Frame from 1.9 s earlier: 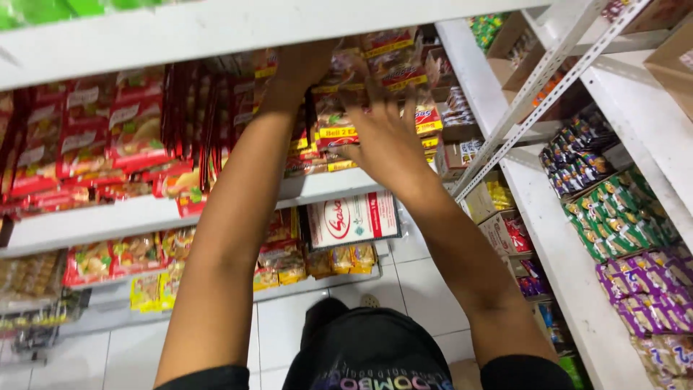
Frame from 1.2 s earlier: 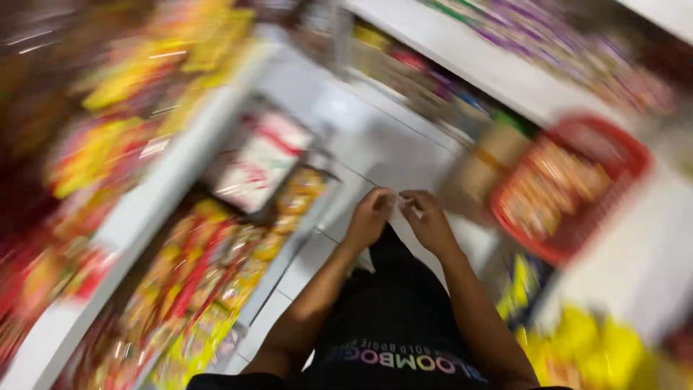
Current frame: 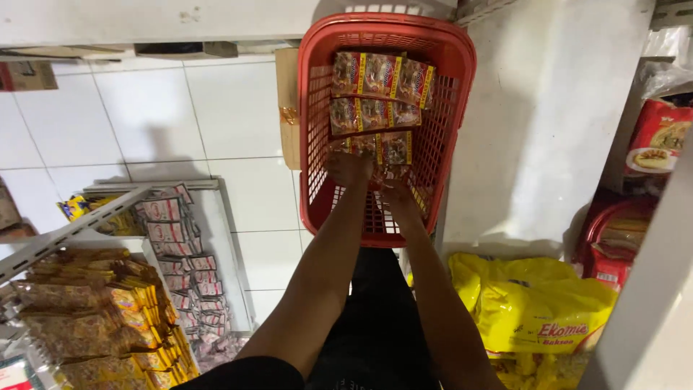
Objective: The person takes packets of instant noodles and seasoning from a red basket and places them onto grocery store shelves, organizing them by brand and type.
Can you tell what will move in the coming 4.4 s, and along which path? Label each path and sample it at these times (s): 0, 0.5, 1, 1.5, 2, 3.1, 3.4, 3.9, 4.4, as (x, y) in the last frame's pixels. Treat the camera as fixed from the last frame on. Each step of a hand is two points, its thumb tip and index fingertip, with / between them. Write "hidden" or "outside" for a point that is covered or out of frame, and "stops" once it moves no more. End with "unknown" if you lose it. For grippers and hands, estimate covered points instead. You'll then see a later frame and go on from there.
bunch of yellow-banded sachet strips: (374, 151) (367, 154) (371, 218) outside outside outside outside outside outside
left hand: (369, 153)/(329, 151) (355, 153)/(333, 156) (364, 244)/(357, 229) outside outside outside outside outside outside
right hand: (385, 190)/(384, 182) (382, 192)/(378, 187) (380, 228)/(399, 185) outside outside outside outside outside outside

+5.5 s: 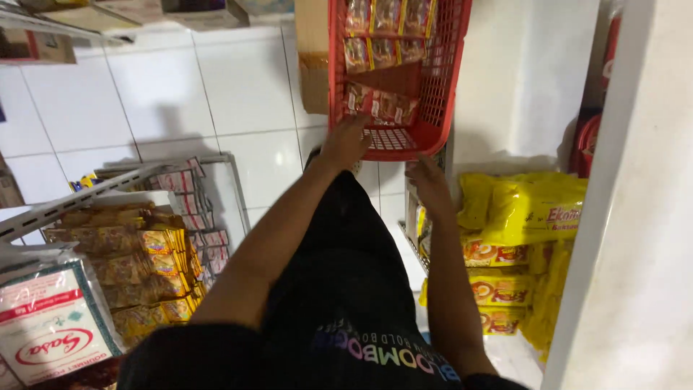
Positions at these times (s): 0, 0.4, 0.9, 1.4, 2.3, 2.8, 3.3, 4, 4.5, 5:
red Royco seasoning sachet strip: (380, 105) (379, 108) (371, 113) (371, 136) outside outside outside hidden hidden hidden
left hand: (367, 141)/(366, 124) (395, 113)/(400, 102) (405, 121)/(415, 106) (381, 148)/(366, 127) outside outside outside outside (285, 313)/(283, 300) (358, 197)/(357, 190)
right hand: (412, 175)/(411, 164) (413, 163)/(415, 151) (417, 154)/(417, 148) (374, 160)/(376, 145) outside outside outside outside (327, 310)/(329, 277) (389, 220)/(387, 206)

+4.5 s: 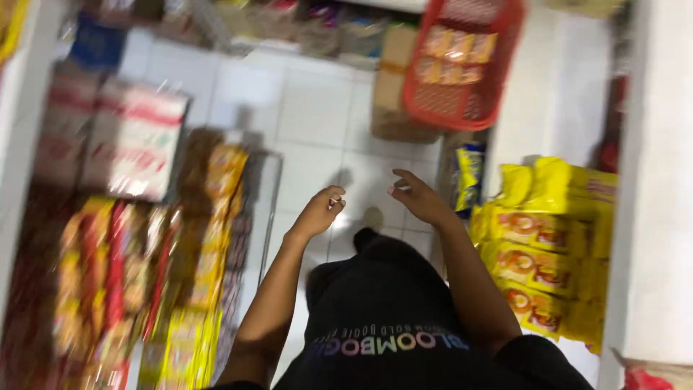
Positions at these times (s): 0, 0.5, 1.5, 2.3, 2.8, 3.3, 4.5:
yellow-banded seasoning sachet strip: (449, 74) (449, 74) (447, 72) outside (266, 172) outside outside
left hand: (344, 203)/(344, 193) (425, 133)/(424, 132) (437, 77)/(430, 77) outside (206, 183)/(207, 191) outside outside
right hand: (392, 191)/(396, 172) (459, 131)/(454, 131) (466, 136)/(463, 136) (376, 35)/(365, 24) (300, 159)/(277, 154) outside outside

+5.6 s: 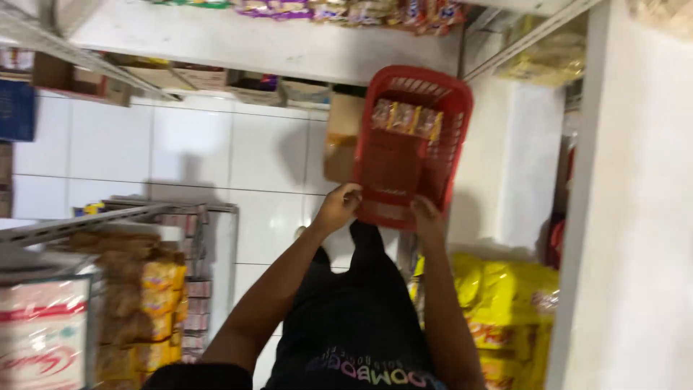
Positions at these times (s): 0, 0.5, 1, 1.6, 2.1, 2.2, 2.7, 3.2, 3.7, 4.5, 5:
yellow-banded seasoning sachet strips: (407, 119) (402, 114) (398, 131) (362, 192) outside outside outside outside stops
left hand: (355, 196)/(358, 188) (388, 147)/(388, 145) (380, 177)/(379, 172) (303, 214)/(314, 208) outside outside outside outside outside (370, 195)/(370, 190) (386, 164)/(383, 162)
right hand: (411, 199)/(411, 193) (405, 124)/(413, 102) (404, 146)/(402, 127) (369, 207)/(360, 184) outside outside outside outside outside (412, 200)/(402, 200) (419, 122)/(416, 126)

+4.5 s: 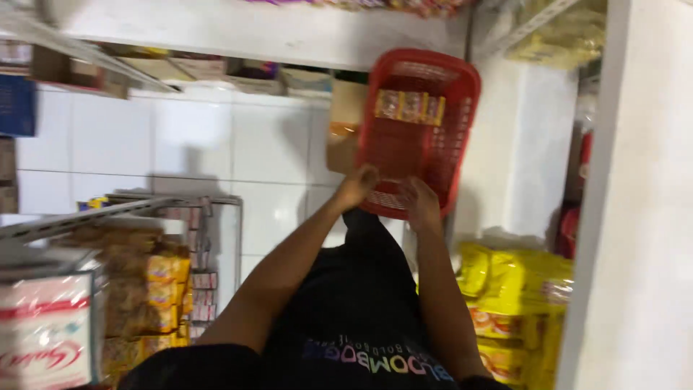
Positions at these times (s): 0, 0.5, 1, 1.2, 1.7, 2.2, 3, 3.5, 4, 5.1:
red plastic shopping basket: (416, 132) (416, 132) (416, 132) (416, 132) (416, 132) (416, 132) (416, 132) (416, 132) (416, 132) (398, 149)
yellow-banded seasoning sachet strip: (410, 107) (410, 107) (407, 115) (422, 116) (288, 295) outside outside outside hidden hidden
left hand: (375, 176)/(374, 172) (390, 146)/(387, 144) (394, 149)/(390, 143) (393, 145)/(386, 132) (282, 312)/(265, 289) outside outside outside (241, 335)/(244, 326) (353, 190)/(356, 179)
right hand: (417, 180)/(407, 180) (424, 103)/(421, 107) (416, 109)/(426, 115) (427, 117)/(441, 107) (280, 279)/(270, 254) outside outside outside (306, 311)/(302, 316) (381, 217)/(370, 213)

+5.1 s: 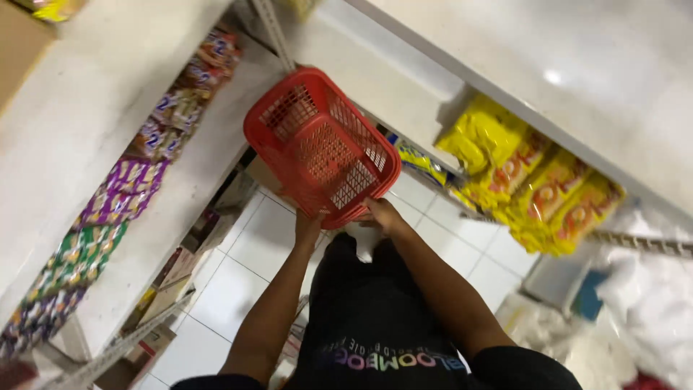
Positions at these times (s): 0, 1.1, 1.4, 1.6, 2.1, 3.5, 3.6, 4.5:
red plastic shopping basket: (323, 148) (383, 81) (383, 81) (383, 81) (383, 81) hidden hidden hidden
left hand: (327, 209)/(323, 200) (347, 136)/(333, 120) (414, 241)/(415, 237) (463, 272)/(462, 265) (544, 360)/(540, 353) outside outside outside
right hand: (366, 198)/(360, 204) (395, 191)/(390, 184) (461, 285)/(450, 276) (511, 341)/(485, 341) outside outside outside outside

